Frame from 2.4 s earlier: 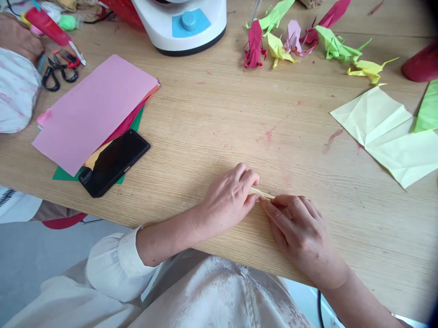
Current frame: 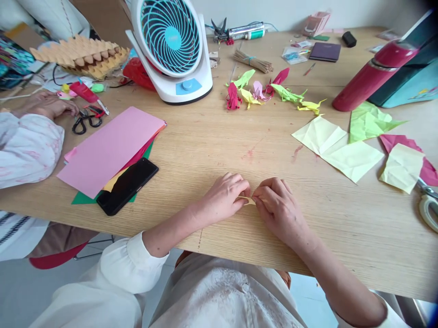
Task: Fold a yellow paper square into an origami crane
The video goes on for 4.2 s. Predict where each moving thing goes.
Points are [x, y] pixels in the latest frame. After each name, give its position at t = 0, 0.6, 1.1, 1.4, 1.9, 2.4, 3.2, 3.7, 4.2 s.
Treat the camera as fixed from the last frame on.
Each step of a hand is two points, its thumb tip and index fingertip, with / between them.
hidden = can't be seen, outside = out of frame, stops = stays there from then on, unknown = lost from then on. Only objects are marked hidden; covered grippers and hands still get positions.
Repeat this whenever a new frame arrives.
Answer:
partly folded pale yellow origami paper: [249, 200] [253, 163] [250, 171] [250, 168] [247, 168] [247, 169] [245, 175] stops
left hand: [246, 199]/[246, 199] [255, 161]/[249, 164] [250, 170]/[248, 172] [253, 169]/[249, 170] [253, 166]/[244, 170] [256, 174]/[243, 177] [250, 165]/[243, 178] [242, 155]/[239, 176] [258, 180]/[242, 180]
right hand: [257, 197]/[255, 198] [248, 168]/[251, 170] [251, 170]/[252, 173] [252, 168]/[254, 170] [242, 178]/[246, 176] [242, 182]/[248, 185] [242, 186]/[251, 192] stops

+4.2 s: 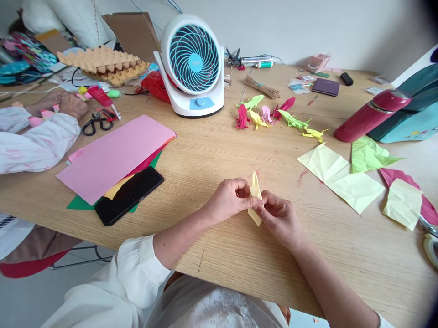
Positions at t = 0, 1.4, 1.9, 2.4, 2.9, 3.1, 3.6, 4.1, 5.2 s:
left hand: [269, 203]/[251, 201] [266, 198]/[253, 200] [264, 196]/[255, 195] [262, 193]/[255, 195] [265, 199]/[253, 197] stops
right hand: [250, 207]/[260, 213] [253, 203]/[260, 211] [257, 200]/[260, 207] [262, 198]/[261, 200] [261, 202]/[263, 202] [260, 201]/[260, 199] [259, 202]/[257, 205] [254, 203]/[255, 207] [252, 207]/[256, 214]

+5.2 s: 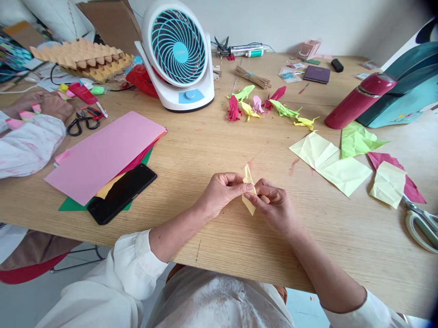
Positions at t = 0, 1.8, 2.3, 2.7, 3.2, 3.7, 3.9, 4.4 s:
right hand: [244, 196]/[249, 203] [250, 191]/[253, 202] [248, 194]/[249, 203] [248, 195]/[254, 206] [249, 191]/[253, 202] [246, 192]/[251, 202] [246, 193]/[247, 198] [257, 186]/[261, 176]

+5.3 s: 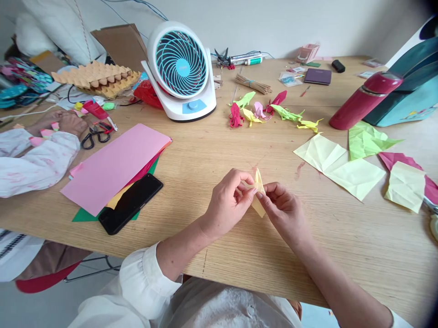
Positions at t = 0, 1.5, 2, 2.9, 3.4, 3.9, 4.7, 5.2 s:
partly folded pale yellow origami paper: [259, 192] [258, 194] [257, 195] [257, 195] [257, 195] [259, 196] [251, 197] [249, 196]
left hand: [252, 189]/[253, 186] [255, 188]/[259, 184] [254, 189]/[258, 188] [252, 187]/[256, 189] [251, 189]/[254, 194] [248, 178]/[247, 177] [256, 182]/[244, 196] [251, 176]/[247, 191]
right hand: [257, 194]/[258, 195] [257, 193]/[258, 199] [256, 194]/[257, 199] [256, 195]/[257, 199] [256, 195]/[257, 200] [257, 192]/[258, 196] [249, 200]/[249, 208] [247, 203]/[243, 211]

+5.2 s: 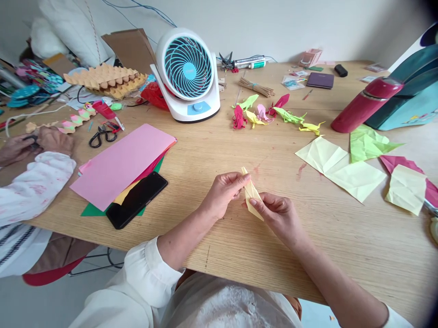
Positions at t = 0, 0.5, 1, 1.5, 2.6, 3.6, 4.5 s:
partly folded pale yellow origami paper: [252, 194] [256, 191] [255, 189] [255, 184] [255, 196] stops
left hand: [254, 175]/[250, 189] [264, 190]/[247, 196] [263, 191]/[248, 195] [259, 185]/[248, 189] [263, 193]/[263, 187] [264, 196]/[252, 201] [264, 199]/[243, 202]
right hand: [250, 201]/[246, 209] [251, 199]/[250, 205] [253, 197]/[251, 207] [258, 194]/[250, 197] [259, 197]/[254, 187] [261, 195]/[264, 195] [259, 195]/[260, 199]

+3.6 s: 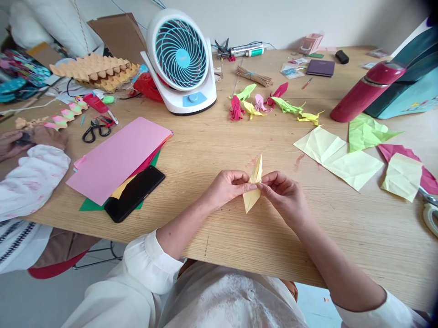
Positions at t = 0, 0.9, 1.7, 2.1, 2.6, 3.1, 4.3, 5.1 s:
partly folded pale yellow origami paper: [254, 186] [252, 185] [259, 190] [257, 192] [254, 208] [252, 209] [257, 209] [262, 208]
left hand: [260, 187]/[249, 192] [260, 189]/[240, 193] [264, 192]/[245, 198] [256, 196]/[247, 201] [251, 210]/[247, 213] [245, 224]/[253, 212] [252, 235]/[256, 210] [250, 236]/[254, 210]
right hand: [257, 185]/[260, 185] [255, 185]/[257, 190] [255, 185]/[256, 184] [266, 179]/[269, 172] [263, 219]/[250, 211] [262, 219]/[247, 210] [266, 217]/[256, 202] [266, 229]/[254, 211]

